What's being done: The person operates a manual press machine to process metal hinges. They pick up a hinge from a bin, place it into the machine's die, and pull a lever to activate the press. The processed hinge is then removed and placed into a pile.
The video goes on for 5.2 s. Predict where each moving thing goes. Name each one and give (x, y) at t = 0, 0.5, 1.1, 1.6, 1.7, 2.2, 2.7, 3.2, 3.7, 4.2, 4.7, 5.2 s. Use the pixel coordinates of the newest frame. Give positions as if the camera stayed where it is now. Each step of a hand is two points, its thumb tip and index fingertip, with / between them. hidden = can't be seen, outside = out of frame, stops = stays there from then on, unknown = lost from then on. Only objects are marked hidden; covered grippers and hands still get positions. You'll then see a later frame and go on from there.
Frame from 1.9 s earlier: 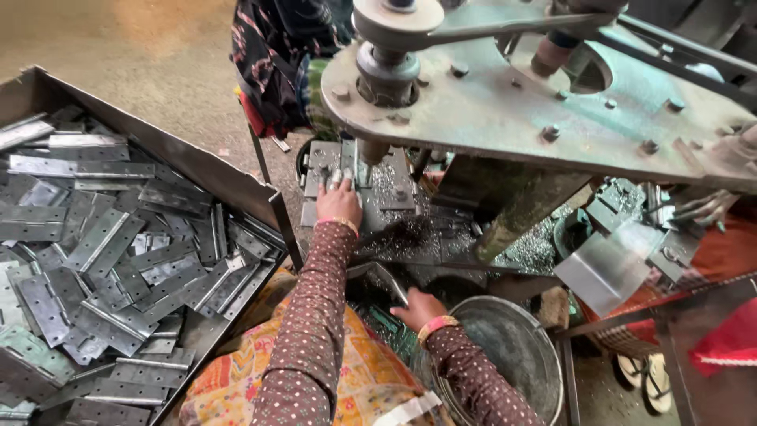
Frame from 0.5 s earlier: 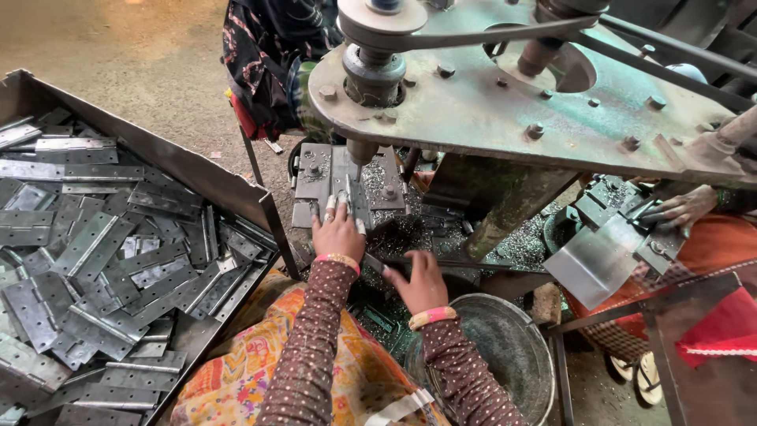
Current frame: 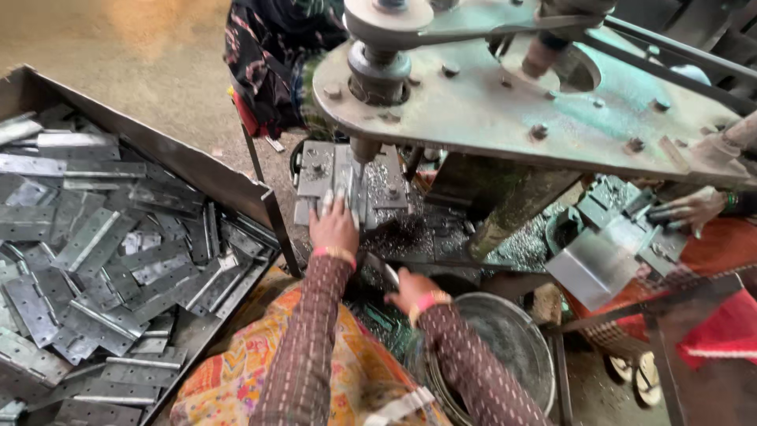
steel press lever handle: (389, 275) (388, 277) (391, 270) (391, 279) (391, 272) (406, 290) (415, 278) (423, 282) (406, 283) (399, 277) (401, 294) (400, 291)
steel hinge: (349, 195) (350, 185) (352, 184) (355, 176) (354, 174) (363, 167) (363, 167) (363, 167) (363, 167) (363, 167) (363, 153) hidden
steel hinge: hidden hidden hidden hidden hidden hidden (104, 321) (155, 292) (349, 211) (366, 226) (365, 204) (363, 192)
left hand: (349, 221)/(347, 213) (350, 213)/(347, 203) (355, 206)/(353, 206) (352, 207)/(352, 204) (350, 205)/(350, 203) (362, 213)/(357, 209) (140, 332)/(90, 343) (167, 305)/(128, 318) (349, 223)/(328, 206) (379, 255)/(365, 238) (363, 223)/(360, 217) (368, 214)/(363, 205)
right hand: (388, 298)/(403, 282) (390, 306)/(407, 291) (390, 295)/(406, 282) (391, 309)/(410, 295) (391, 298)/(407, 287) (406, 311)/(425, 305) (421, 296)/(440, 289) (424, 300)/(442, 293) (402, 303)/(423, 296) (395, 302)/(414, 289) (400, 312)/(418, 310) (399, 313)/(416, 305)

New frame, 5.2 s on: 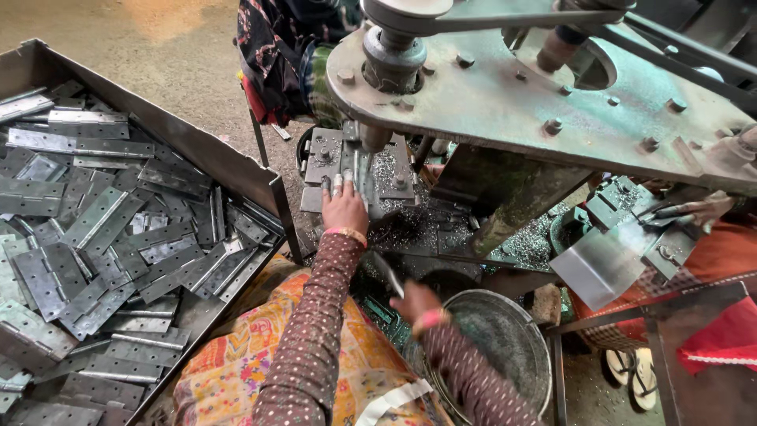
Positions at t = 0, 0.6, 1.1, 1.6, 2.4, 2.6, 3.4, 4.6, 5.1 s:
steel press lever handle: (392, 279) (392, 281) (395, 283) (396, 264) (396, 264) (396, 264) (392, 270) (398, 289) (409, 277)
steel hinge: (357, 180) (357, 163) (358, 153) (359, 203) (338, 202) (358, 198) (357, 179) (363, 158) (351, 159)
left hand: (362, 202)/(357, 194) (361, 194)/(358, 194) (357, 184)/(356, 186) (362, 237)/(357, 229) (345, 223)/(335, 208) (365, 218)/(355, 208) (361, 205)/(355, 196) (366, 196)/(363, 191) (216, 232)/(210, 219)
right hand: (390, 302)/(407, 294) (391, 301)/(409, 296) (393, 306)/(408, 292) (394, 247)/(417, 238) (405, 245)/(429, 236) (401, 247)/(426, 238) (393, 294)/(410, 284) (397, 309)/(413, 304) (413, 294)/(435, 289)

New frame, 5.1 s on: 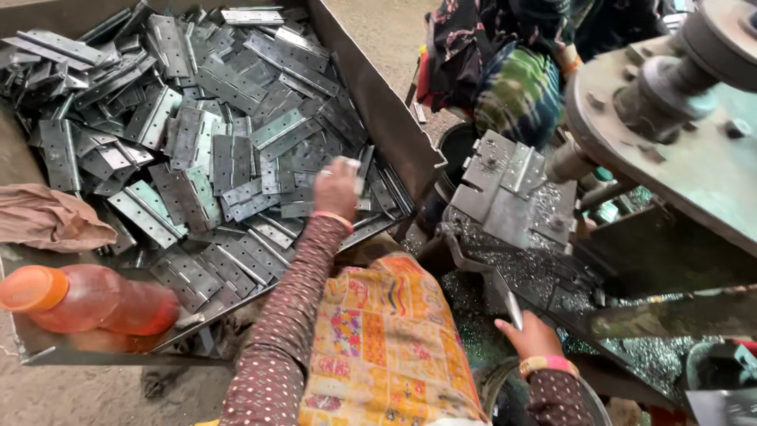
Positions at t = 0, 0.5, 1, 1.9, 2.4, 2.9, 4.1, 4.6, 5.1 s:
steel press lever handle: (511, 305) (512, 304) (508, 307) (497, 295) (478, 310) (481, 310) (480, 304) (511, 296) (511, 296)
steel hinge: (285, 133) (276, 126) (279, 138) (501, 228) (505, 209) (503, 195) (509, 172) (505, 239) (484, 208)
left hand: (352, 183)/(351, 169) (271, 145)/(268, 134) (280, 168)/(260, 146) (488, 258)/(480, 237) (482, 228)/(479, 217) (486, 219)/(480, 210) (493, 195)/(487, 193) (489, 259)/(488, 249) (481, 223)/(486, 202)
right hand: (499, 322)/(522, 328) (504, 323)/(521, 332) (498, 325)/(518, 335) (478, 310)/(500, 310) (468, 324)/(483, 324) (468, 326)/(484, 330) (464, 326)/(482, 329) (528, 279)/(550, 279) (526, 280)/(551, 280)

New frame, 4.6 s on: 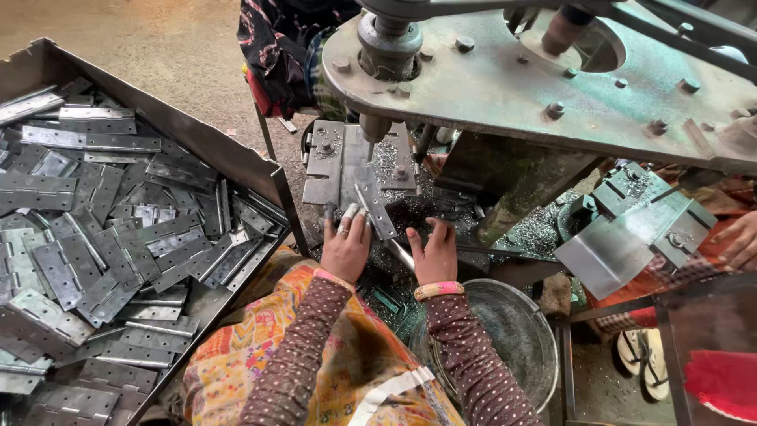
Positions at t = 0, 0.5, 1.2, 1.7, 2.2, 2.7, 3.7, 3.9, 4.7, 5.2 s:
steel press lever handle: (402, 254) (402, 254) (395, 274) (399, 281) (396, 277) (405, 275) (413, 264) (417, 266) (396, 259) (405, 278)
steel hinge: (370, 209) (354, 189) (361, 180) (360, 175) (358, 156) (362, 141) (357, 147) (357, 147) (357, 147) (362, 139)
steel hinge: (220, 260) (220, 260) (220, 260) (220, 260) (220, 260) (220, 260) (208, 259) (202, 249) (360, 198) (364, 188)
left hand: (369, 232)/(366, 224) (358, 203)/(354, 183) (360, 212)/(356, 206) (361, 202)/(354, 193) (364, 194)/(360, 192) (368, 179)/(366, 182) (196, 262)/(155, 268) (178, 249)/(146, 249) (370, 235)/(361, 225) (366, 219)/(363, 214)
right hand: (408, 234)/(431, 225) (406, 236)/(431, 225) (395, 298)/(410, 285) (400, 301)/(416, 294) (395, 296)/(412, 294) (404, 293)/(420, 289) (412, 282)/(433, 280) (414, 284)/(435, 280) (392, 289)/(415, 274) (403, 304)/(418, 293)

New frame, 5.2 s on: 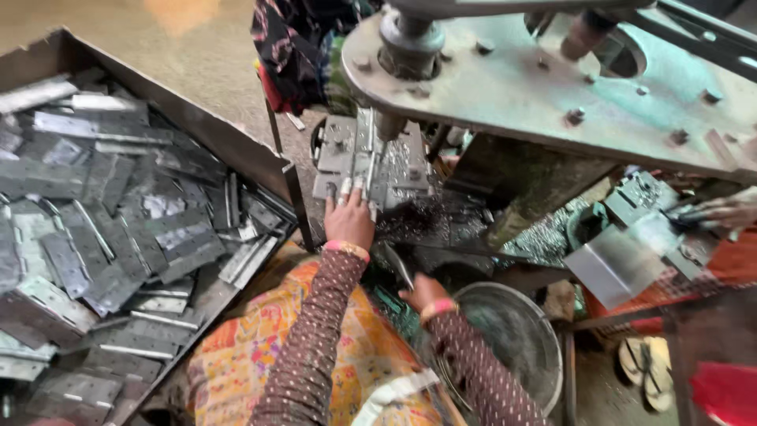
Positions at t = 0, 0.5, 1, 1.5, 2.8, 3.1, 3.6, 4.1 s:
steel press lever handle: (402, 270) (401, 270) (398, 273) (397, 275) (401, 257) (401, 257) (399, 260) (399, 250)
steel hinge: (367, 178) (367, 172) (363, 162) (364, 149) (389, 193) (345, 179) (363, 179) (364, 165)
left hand: (366, 209)/(364, 204) (367, 204)/(363, 201) (363, 197)/(359, 191) (369, 186)/(362, 184) (385, 208)/(377, 208) (365, 198)/(367, 179) (367, 210)/(363, 200) (364, 192)/(360, 182)
right hand: (399, 295)/(414, 286) (399, 296)/(416, 292) (396, 292)/(413, 290) (394, 294)/(412, 292) (409, 238)/(432, 230) (408, 237)/(431, 230) (391, 269)/(416, 250) (398, 276)/(415, 263)

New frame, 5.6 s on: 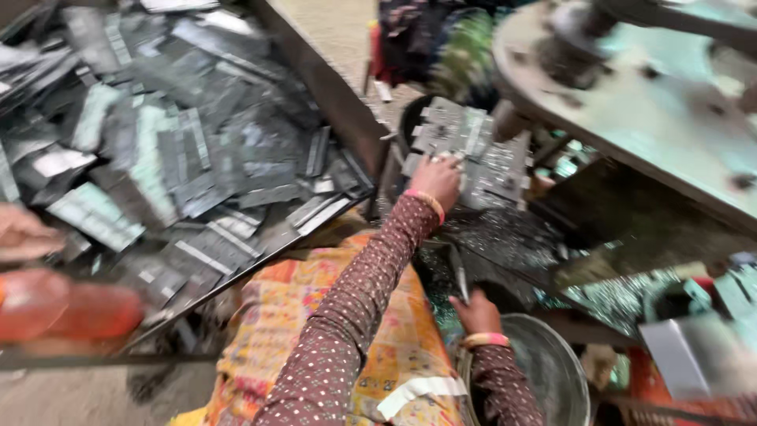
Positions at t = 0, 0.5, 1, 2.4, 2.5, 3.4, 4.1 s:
steel hinge: (270, 187) (262, 183) (391, 168) (469, 166) (471, 166) (474, 138) (478, 222)
left hand: (449, 182)/(448, 177) (269, 200)/(273, 194) (370, 160)/(370, 142) (448, 193)/(444, 185) (449, 196)/(445, 189) (448, 172)/(446, 169) (468, 228)/(460, 220)
right hand: (450, 297)/(470, 301) (461, 297)/(481, 299) (453, 294)/(475, 291) (441, 308)/(461, 311) (445, 295)/(468, 293) (438, 300)/(456, 301) (486, 256)/(507, 254)

